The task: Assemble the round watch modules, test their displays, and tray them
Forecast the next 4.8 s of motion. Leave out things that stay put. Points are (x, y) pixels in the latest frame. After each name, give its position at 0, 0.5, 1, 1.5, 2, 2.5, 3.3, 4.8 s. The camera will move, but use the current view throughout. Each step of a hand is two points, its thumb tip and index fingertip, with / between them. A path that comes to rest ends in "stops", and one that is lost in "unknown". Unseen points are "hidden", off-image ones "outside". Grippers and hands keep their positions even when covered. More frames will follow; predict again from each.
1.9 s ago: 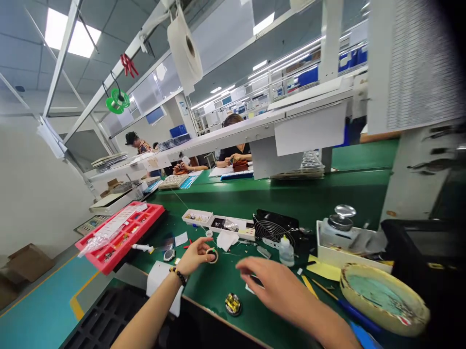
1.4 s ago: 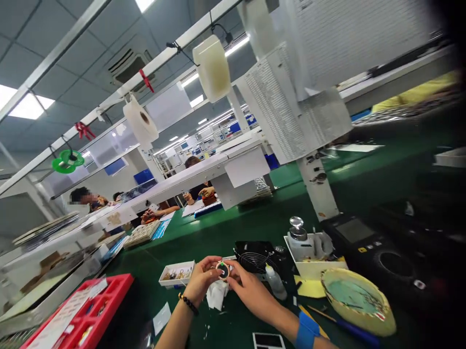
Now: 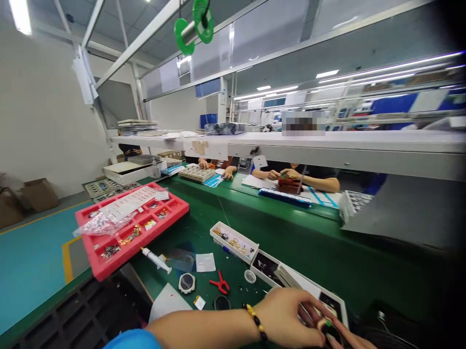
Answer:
rose-gold round watch case: (330, 331) (332, 334) (330, 339) (332, 341) outside outside outside outside
left hand: (326, 348)/(333, 320) outside/(334, 323) outside/(335, 329) outside/(338, 331) outside/(339, 343) outside/(345, 346) outside outside/(340, 345)

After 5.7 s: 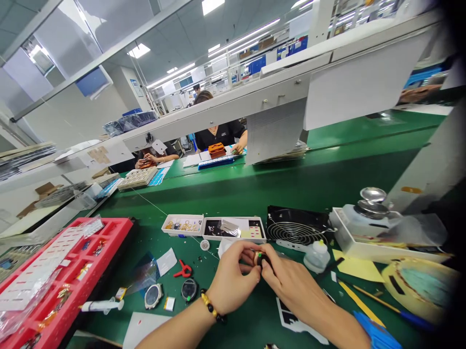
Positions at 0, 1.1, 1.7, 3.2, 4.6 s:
rose-gold round watch case: (260, 259) (252, 251) (254, 253) (243, 247) (247, 247)
left hand: (259, 273)/(262, 252) (247, 260)/(258, 247) (248, 264)/(260, 253) (245, 253)/(249, 244) (251, 252)/(245, 235)
right hand: (264, 260)/(257, 259) (255, 257)/(254, 261) (260, 261)/(259, 265) (259, 262)/(262, 268) (258, 261)/(253, 261)

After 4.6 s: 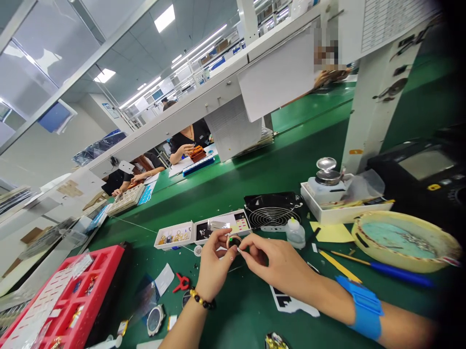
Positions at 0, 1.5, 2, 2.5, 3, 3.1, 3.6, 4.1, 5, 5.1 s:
rose-gold round watch case: (234, 242) (240, 241) (242, 245) (239, 249) (240, 250) (241, 250) (243, 251) (244, 250) (245, 253) (244, 265)
round watch module with yellow circuitry: (276, 342) (276, 342) (276, 342) (276, 342) (276, 342) (276, 342) (276, 342) (276, 342) (269, 336) (261, 324)
left hand: (238, 246)/(232, 231) (229, 250)/(241, 249) (233, 250)/(239, 243) (235, 248)/(235, 251) (235, 245)/(231, 240) (235, 245)/(234, 242) (237, 247)/(236, 245) (235, 244)/(235, 246) outside/(271, 343) outside/(265, 329)
right hand: (246, 253)/(242, 255) (242, 240)/(231, 229) (244, 237)/(231, 230) (242, 244)/(228, 235) (240, 248)/(231, 241) (241, 247)/(233, 242) (240, 247)/(234, 243) (239, 246)/(237, 243) (241, 252)/(239, 251) (242, 263)/(236, 256)

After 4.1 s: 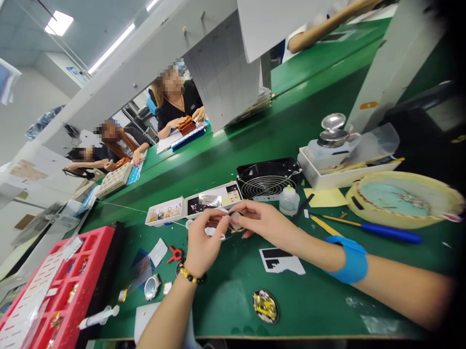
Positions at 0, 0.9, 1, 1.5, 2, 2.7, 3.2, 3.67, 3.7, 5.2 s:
rose-gold round watch case: (236, 222) (237, 225) (236, 235) (237, 246) stops
round watch module with yellow circuitry: (265, 305) (259, 298) (251, 292) (201, 211) (201, 213) (207, 218) (212, 221) (214, 223) (214, 223) (217, 225)
long black tweezers: hidden hidden hidden hidden (359, 278) (251, 187) (257, 197) stops
left hand: (227, 217)/(226, 219) (271, 326)/(260, 300) (267, 321)/(255, 291) (212, 208)/(213, 206) (211, 207)/(215, 205) (217, 217)/(227, 205) (221, 221)/(233, 208) (213, 216)/(236, 211) (213, 215)/(236, 211) (216, 220)/(237, 212)
right hand: (231, 218)/(229, 215) (233, 224)/(231, 223) (234, 234)/(228, 227) (238, 229)/(227, 224) (367, 247)/(313, 253) (232, 198)/(234, 198) (236, 207)/(242, 205) (234, 209)/(236, 207) (234, 208)/(236, 206) (232, 212)/(235, 209)

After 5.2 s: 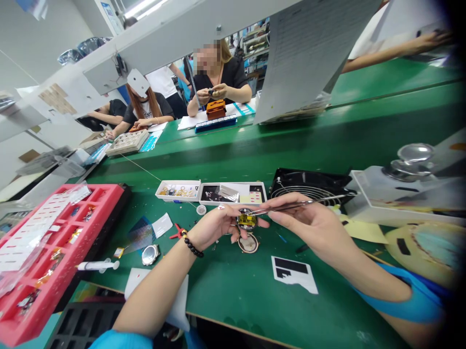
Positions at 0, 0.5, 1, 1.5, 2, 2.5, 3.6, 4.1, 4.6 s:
round watch module with yellow circuitry: (247, 219) (247, 219) (249, 221) (244, 216) (243, 215) (244, 214) (240, 213) stops
left hand: (242, 213)/(261, 212) (243, 213)/(263, 213) (248, 221)/(265, 214) (246, 216)/(259, 211) (242, 213)/(257, 209) (245, 214)/(256, 208) (250, 214)/(253, 209) (250, 219)/(253, 210) (253, 219)/(256, 208)

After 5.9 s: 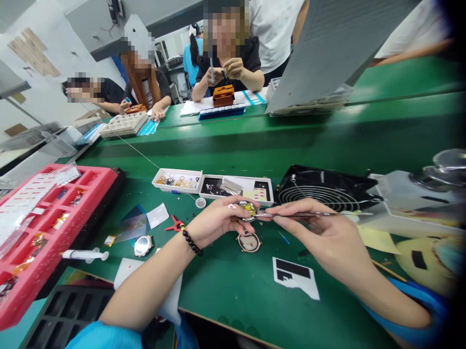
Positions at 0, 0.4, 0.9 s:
round watch module with yellow circuitry: (245, 210) (245, 210) (226, 190)
long black tweezers: (309, 215) (312, 218) (320, 209)
left hand: (253, 214)/(261, 207) (247, 212)/(257, 205) (233, 191)/(236, 187)
right hand: (275, 215)/(277, 217) (274, 215)/(278, 219) (294, 208)/(283, 210)

